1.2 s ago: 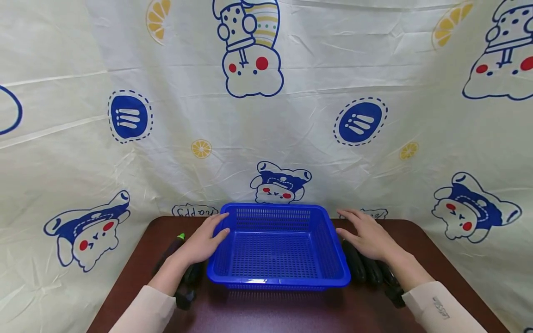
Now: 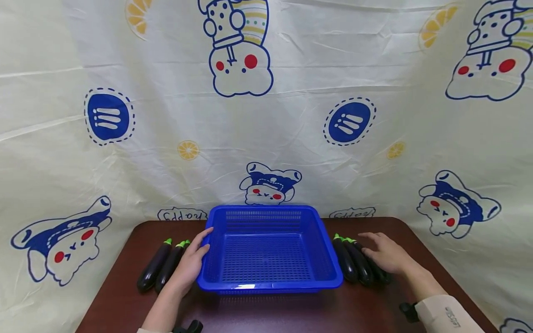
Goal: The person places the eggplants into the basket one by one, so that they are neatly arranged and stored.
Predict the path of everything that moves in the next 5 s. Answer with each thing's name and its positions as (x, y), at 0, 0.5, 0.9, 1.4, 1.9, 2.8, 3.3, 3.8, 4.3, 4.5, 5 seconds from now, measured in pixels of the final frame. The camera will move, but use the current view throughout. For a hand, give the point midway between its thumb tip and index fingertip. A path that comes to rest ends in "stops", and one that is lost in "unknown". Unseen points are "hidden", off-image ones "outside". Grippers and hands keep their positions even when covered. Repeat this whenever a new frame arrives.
dark purple eggplant: (378, 271) (378, 271) (374, 266) (376, 266) (372, 255) (359, 244) (354, 240) (343, 235) (330, 234) (324, 234) (313, 239)
right hand: (368, 241) (372, 250) (369, 249) (373, 250) (371, 245) (356, 233) (350, 231) (341, 228) (328, 226) (323, 225) (312, 231)

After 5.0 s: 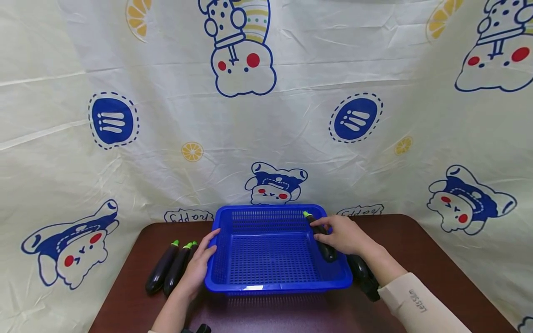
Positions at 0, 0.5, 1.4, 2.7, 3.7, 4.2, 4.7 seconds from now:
dark purple eggplant: (321, 239) (314, 245) (309, 256) stops
right hand: (320, 230) (311, 237) (309, 248) (312, 248) (314, 237) (319, 233) (328, 228)

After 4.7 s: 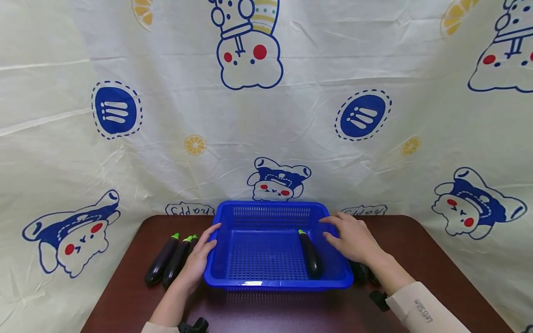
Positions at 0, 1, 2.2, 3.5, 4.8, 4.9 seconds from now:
dark purple eggplant: (373, 272) (373, 272) (372, 266) (372, 259) (370, 250) (368, 248)
right hand: (330, 226) (356, 230) (370, 251) (374, 252) (367, 242) (366, 241)

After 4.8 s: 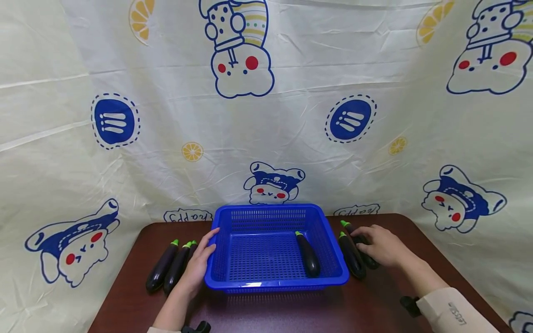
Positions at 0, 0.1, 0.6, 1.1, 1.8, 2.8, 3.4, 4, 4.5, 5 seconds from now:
dark purple eggplant: (362, 245) (360, 244) (356, 238) (348, 232) (329, 231) (307, 234) (299, 247) (292, 251) stops
right hand: (361, 240) (360, 239) (354, 232) (345, 226) (328, 225) (307, 230) (297, 239) (293, 243) stops

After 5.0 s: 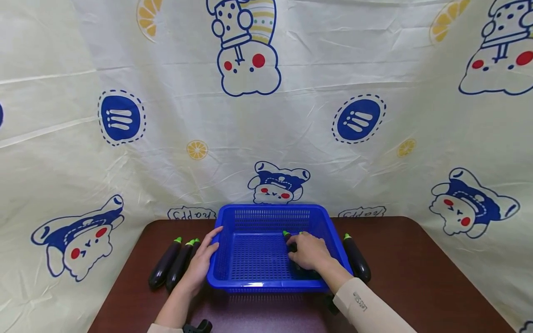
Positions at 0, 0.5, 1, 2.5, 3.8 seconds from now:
right hand: (297, 247) (297, 248) (297, 247) (337, 228) (354, 250)

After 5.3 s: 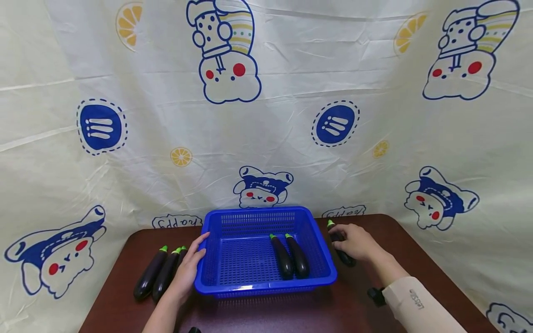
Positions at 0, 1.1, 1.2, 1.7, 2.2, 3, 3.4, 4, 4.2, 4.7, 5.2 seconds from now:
dark purple eggplant: (341, 244) (330, 233) (327, 232) (308, 235) (291, 240) (273, 247) (270, 248) (265, 256) stops
right hand: (339, 237) (325, 225) (323, 225) (306, 229) (289, 237) (272, 243) (269, 244) (265, 249) stops

